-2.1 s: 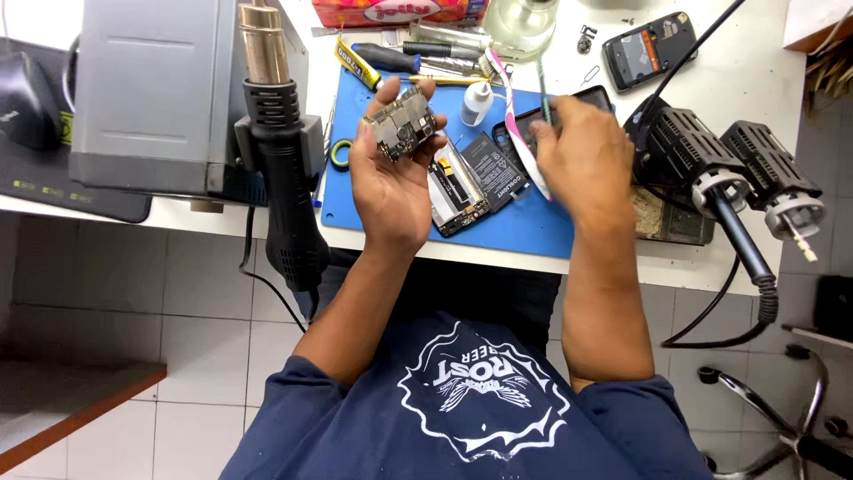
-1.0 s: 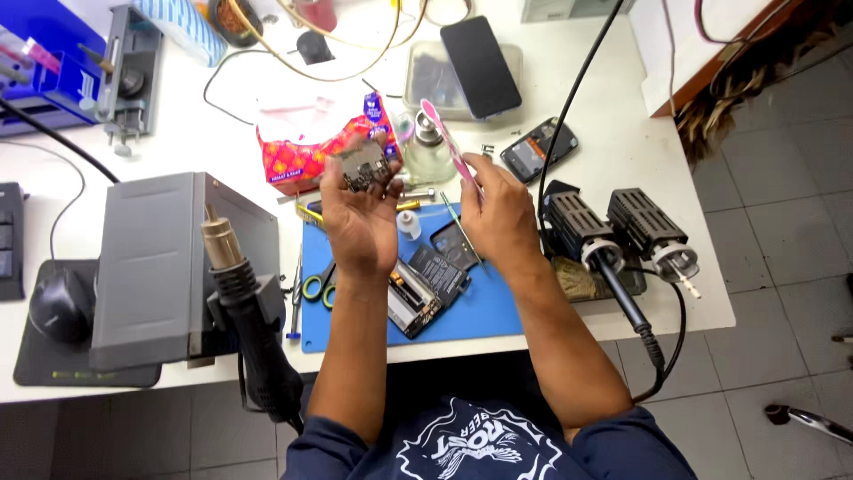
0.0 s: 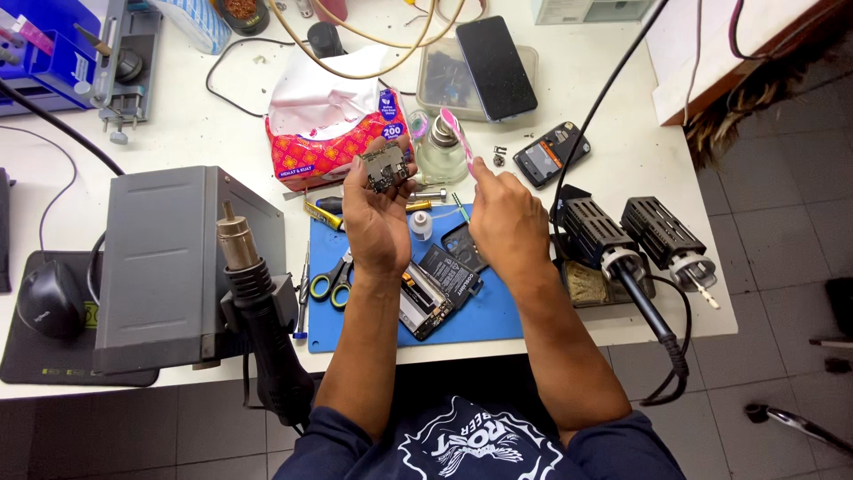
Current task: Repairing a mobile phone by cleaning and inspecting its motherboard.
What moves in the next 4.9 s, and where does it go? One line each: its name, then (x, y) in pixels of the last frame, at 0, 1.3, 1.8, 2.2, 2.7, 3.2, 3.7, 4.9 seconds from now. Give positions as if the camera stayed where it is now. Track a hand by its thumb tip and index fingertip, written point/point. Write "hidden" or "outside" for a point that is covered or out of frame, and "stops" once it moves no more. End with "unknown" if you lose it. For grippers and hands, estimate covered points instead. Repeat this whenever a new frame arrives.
phone motherboard: (385, 168) (378, 173) (369, 175) (353, 211) (353, 223) (343, 223) (348, 211) (340, 212)
pink and white toothbrush: (471, 163) (470, 161) (459, 168) (393, 229) (388, 249) (388, 229) (372, 253) (397, 250)
left hand: (356, 164)/(383, 139) (351, 171)/(371, 140) (340, 187)/(354, 145) (330, 223)/(349, 180) (320, 237)/(344, 190) (316, 235)/(333, 190) (315, 236)/(335, 188) (306, 224)/(329, 183)
right hand: (481, 188)/(475, 161) (480, 185)/(475, 154) (468, 195)/(457, 180) (404, 252)/(389, 238) (402, 264)/(383, 255) (397, 247)/(380, 236) (389, 274)/(368, 257) (413, 267)/(394, 246)

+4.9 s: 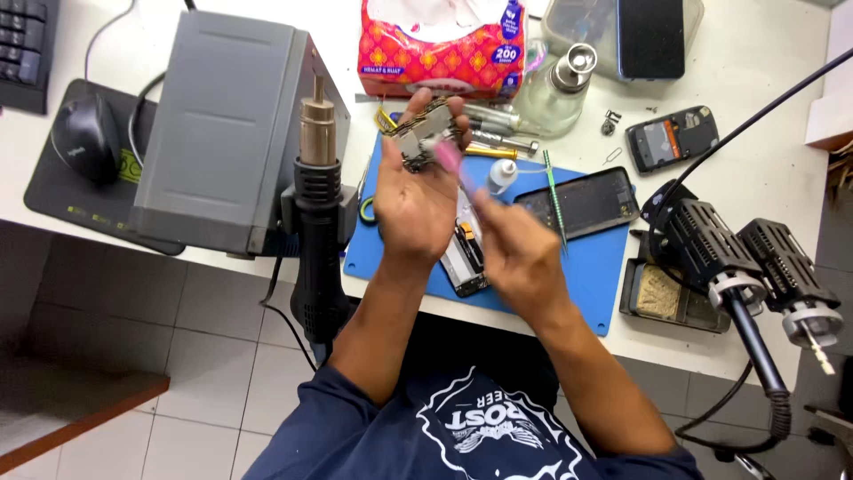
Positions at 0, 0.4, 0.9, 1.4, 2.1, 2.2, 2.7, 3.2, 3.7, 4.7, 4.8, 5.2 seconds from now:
phone motherboard: (428, 135) (442, 138) (463, 151) (455, 164) (437, 151) (431, 143) (437, 163) (442, 170) (441, 157) (442, 146) (437, 153) (428, 151)
pink and white toothbrush: (473, 197) (461, 205) (480, 185) (502, 176) (479, 193) (482, 189) (492, 176) (492, 180) (493, 167) (456, 202) (490, 162) (490, 159)
left hand: (387, 137)/(427, 96) (401, 142)/(433, 93) (426, 148)/(468, 108) (421, 157)/(465, 113) (393, 158)/(439, 115) (385, 150)/(432, 103) (387, 171)/(429, 126) (397, 168)/(446, 134) (395, 156)/(440, 116) (393, 147)/(451, 108) (396, 148)/(444, 109) (381, 153)/(425, 104)
right hand: (484, 222)/(474, 192) (484, 232)/(466, 200) (503, 208)/(486, 177) (509, 197)/(498, 173) (494, 218)/(479, 198) (494, 215)/(483, 191) (503, 200)/(493, 178) (499, 202)/(491, 182) (499, 192)/(494, 166) (473, 224)/(458, 192) (504, 199)/(496, 166) (502, 190)/(494, 160)

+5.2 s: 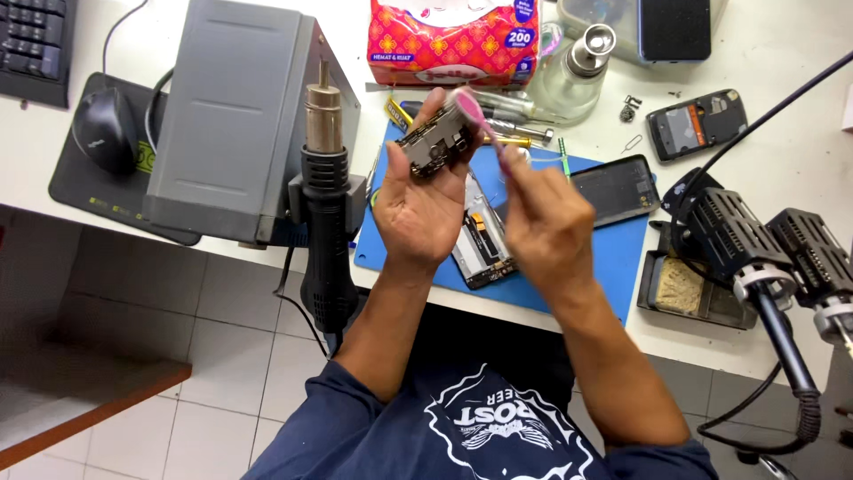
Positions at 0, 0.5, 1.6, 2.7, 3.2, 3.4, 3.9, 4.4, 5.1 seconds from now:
phone motherboard: (437, 141) (441, 135) (444, 106) (453, 115) (469, 130) (476, 134) (466, 119) (520, 136) (508, 137)
pink and white toothbrush: (500, 149) (470, 180) (538, 132) (478, 172) (515, 146) (513, 154) (556, 131) (591, 114) (561, 115)
left hand: (389, 144)/(434, 93) (393, 142)/(425, 86) (405, 106)/(441, 63) (408, 117)/(435, 67) (431, 123)/(464, 69) (439, 130)/(471, 74) (424, 119)/(456, 70) (489, 131)/(504, 146) (466, 111)/(524, 110)
right hand: (512, 181)/(504, 150) (486, 206)/(467, 183) (545, 164)/(540, 127) (495, 200)/(484, 171) (536, 178)/(525, 146) (528, 183)/(521, 156) (536, 168)/(545, 139) (548, 135)/(546, 138) (531, 135)/(543, 120)

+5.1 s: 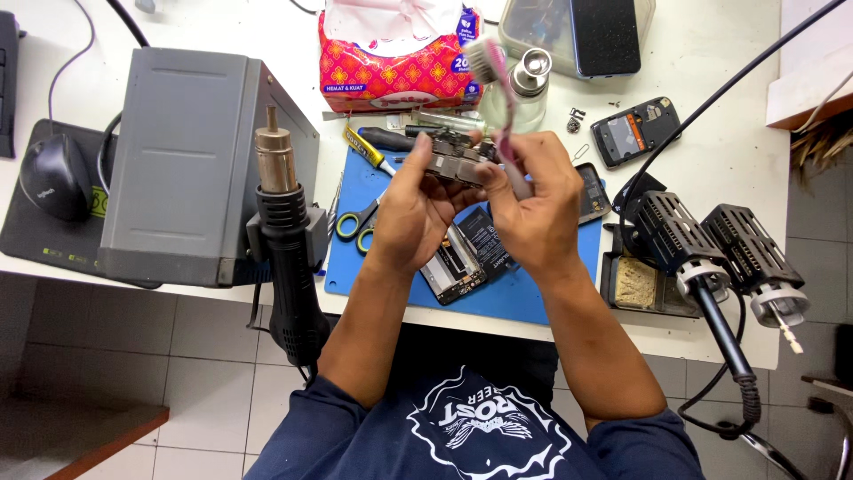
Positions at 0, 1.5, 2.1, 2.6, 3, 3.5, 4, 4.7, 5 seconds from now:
phone motherboard: (460, 159) (439, 124) (414, 123) (400, 126) (411, 134) (417, 132) (406, 124) (399, 131) (415, 145)
pink and white toothbrush: (505, 136) (553, 116) (476, 168) (446, 189) (466, 158) (448, 177) (437, 197) (472, 154) (464, 153)
left hand: (418, 136)/(474, 130) (414, 132)/(431, 90) (376, 134)/(401, 93) (358, 137)/(399, 90) (371, 141)/(412, 92) (377, 141)/(413, 89) (366, 134)/(400, 86) (361, 148)/(388, 100) (381, 161)/(408, 116)
right hand: (479, 157)/(490, 141) (563, 160)/(559, 124) (491, 199)/(477, 171) (460, 212)/(443, 198) (481, 188)/(468, 163) (464, 206)/(450, 188) (459, 225)/(442, 210) (487, 179)/(473, 160) (478, 182)/(464, 159)

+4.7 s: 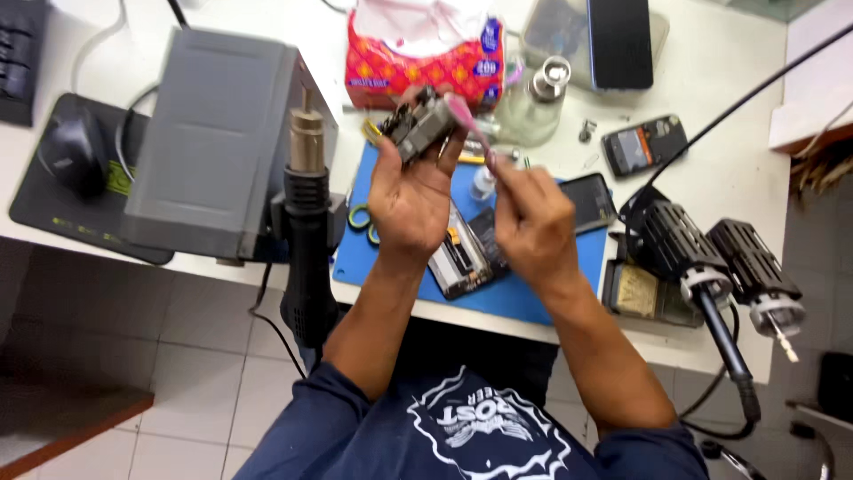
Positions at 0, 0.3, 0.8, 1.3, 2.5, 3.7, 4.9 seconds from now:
phone motherboard: (418, 125) (434, 140) (416, 125) (417, 125) (423, 131) (415, 140) (420, 148)
pink and white toothbrush: (488, 152) (480, 151) (461, 188) (496, 161) (461, 193) (461, 204) (471, 173)
left hand: (381, 139)/(410, 95) (399, 153)/(428, 112) (382, 139)/(412, 98) (378, 135)/(406, 90) (391, 143)/(409, 92) (383, 151)/(397, 104) (384, 159)/(425, 116)
right hand: (500, 178)/(488, 158) (491, 180)/(480, 156) (482, 219)/(465, 189) (509, 193)/(502, 164) (479, 216)/(467, 190) (478, 226)/(462, 198) (486, 206)/(478, 174)

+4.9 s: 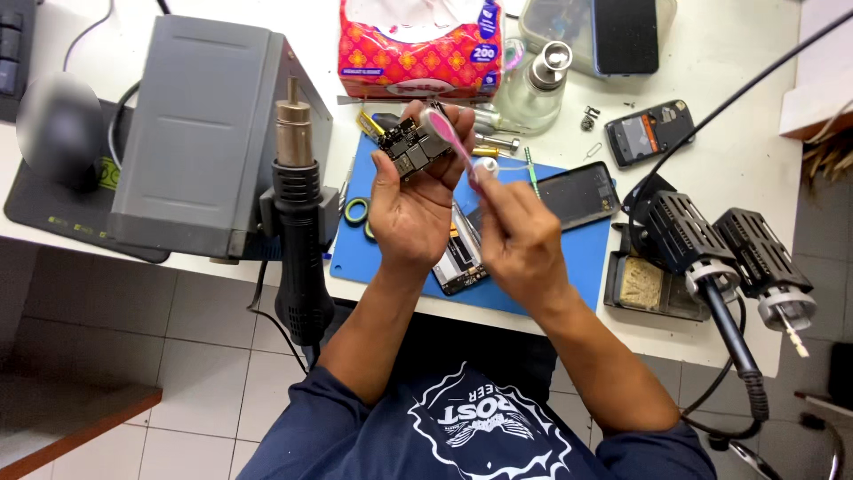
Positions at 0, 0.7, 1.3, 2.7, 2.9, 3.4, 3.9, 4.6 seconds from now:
phone motherboard: (416, 141) (431, 136) (427, 131) (500, 165) (497, 165) (462, 146) (446, 103) (468, 88)
pink and white toothbrush: (469, 167) (499, 150) (530, 145) (579, 141) (571, 143) (567, 141) (577, 118) (568, 114)
left hand: (379, 154)/(421, 108) (404, 152)/(409, 97) (388, 145)/(420, 99) (465, 162)/(499, 139) (463, 156)/(508, 132) (422, 148)/(467, 120) (411, 115)/(451, 78) (442, 94)/(459, 53)
right hand: (486, 201)/(477, 167) (507, 184)/(501, 154) (511, 180)/(515, 150) (536, 160)/(528, 186) (531, 158)/(524, 184) (535, 168)/(520, 160) (571, 161)/(588, 128) (573, 153)/(573, 130)

